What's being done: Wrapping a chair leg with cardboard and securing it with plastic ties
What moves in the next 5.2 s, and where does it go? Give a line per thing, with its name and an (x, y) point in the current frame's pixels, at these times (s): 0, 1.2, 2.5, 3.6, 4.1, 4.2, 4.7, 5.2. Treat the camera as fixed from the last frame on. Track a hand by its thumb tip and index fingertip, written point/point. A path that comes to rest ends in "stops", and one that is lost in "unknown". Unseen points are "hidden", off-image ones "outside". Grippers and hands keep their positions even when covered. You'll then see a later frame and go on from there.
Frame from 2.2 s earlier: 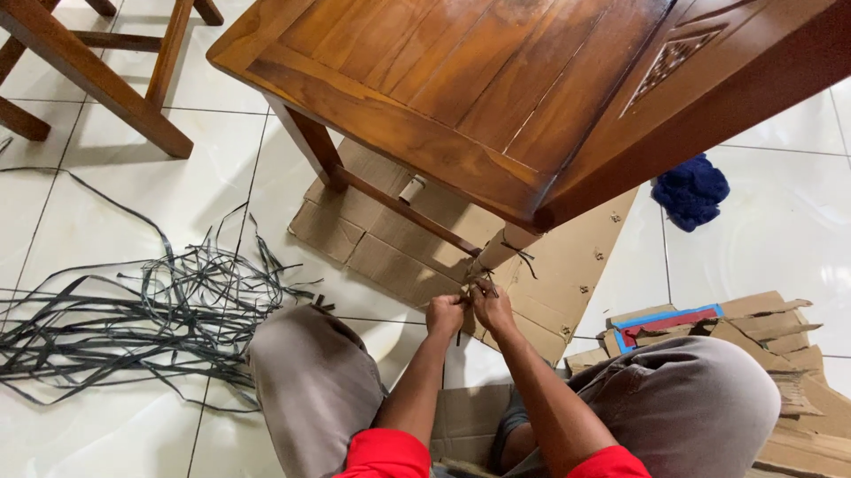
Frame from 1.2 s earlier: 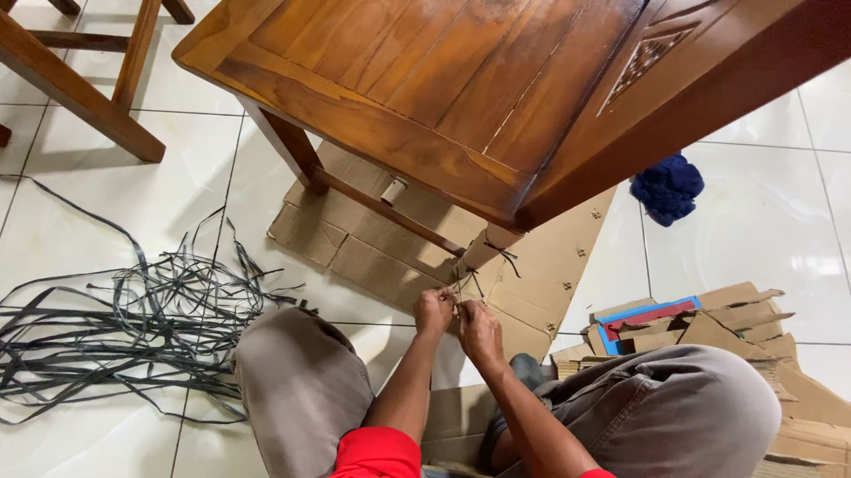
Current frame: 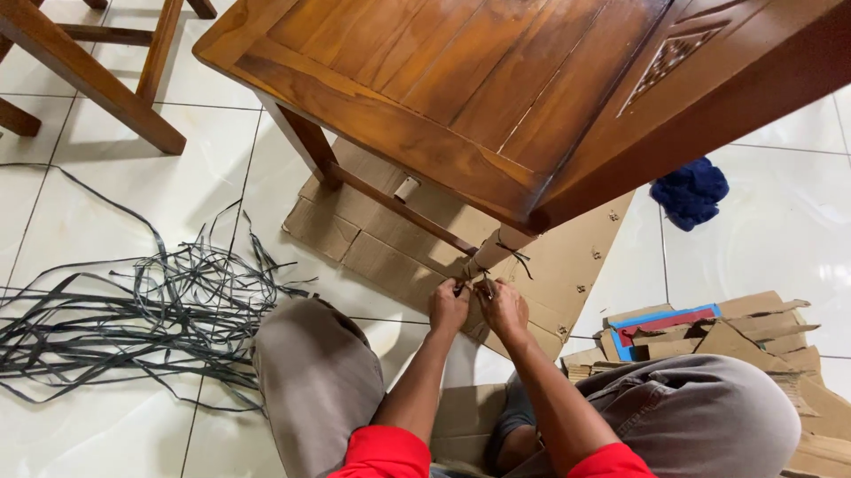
left hand: (467, 285)/(463, 291) (466, 292)/(465, 297) (448, 278)/(449, 279) (476, 298)/(480, 294) (473, 300)/(476, 295) (474, 302)/(476, 297) (467, 290)/(467, 284) (470, 284)/(472, 288)
right hand: (478, 294)/(477, 291) (479, 292)/(479, 292) (499, 283)/(502, 288) (486, 298)/(486, 297) (485, 285)/(489, 284) stops

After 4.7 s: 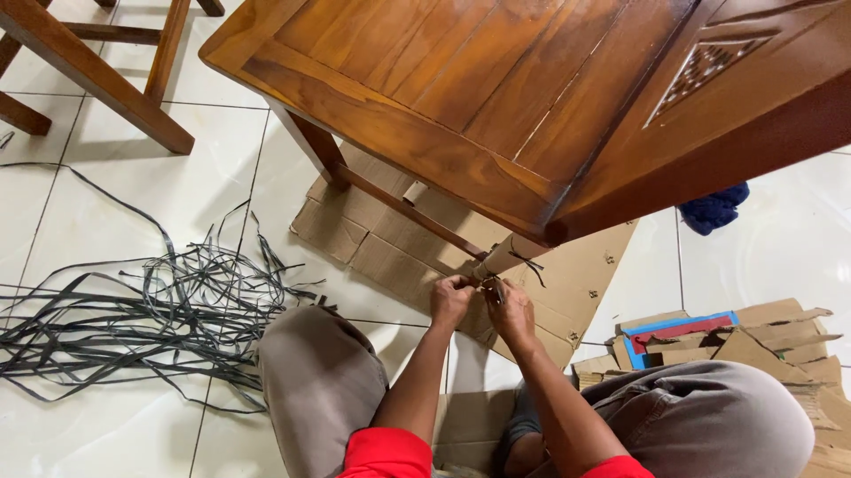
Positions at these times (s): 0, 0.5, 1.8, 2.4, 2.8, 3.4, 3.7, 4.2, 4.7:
left hand: (472, 290)/(473, 284) (475, 283)/(477, 288) (476, 282)/(475, 289) (480, 286)/(477, 287) (479, 286)/(472, 291) (466, 278)/(469, 279) (466, 275)/(469, 272) (450, 263)/(449, 264) (409, 198)/(410, 199)
right hand: (487, 294)/(487, 287) (485, 288)/(488, 287) (484, 296)/(485, 292) (484, 291)/(484, 288) (483, 292)/(483, 289) (497, 292)/(499, 286) (498, 291)/(500, 287) (516, 297)/(520, 295) (590, 224)/(589, 218)

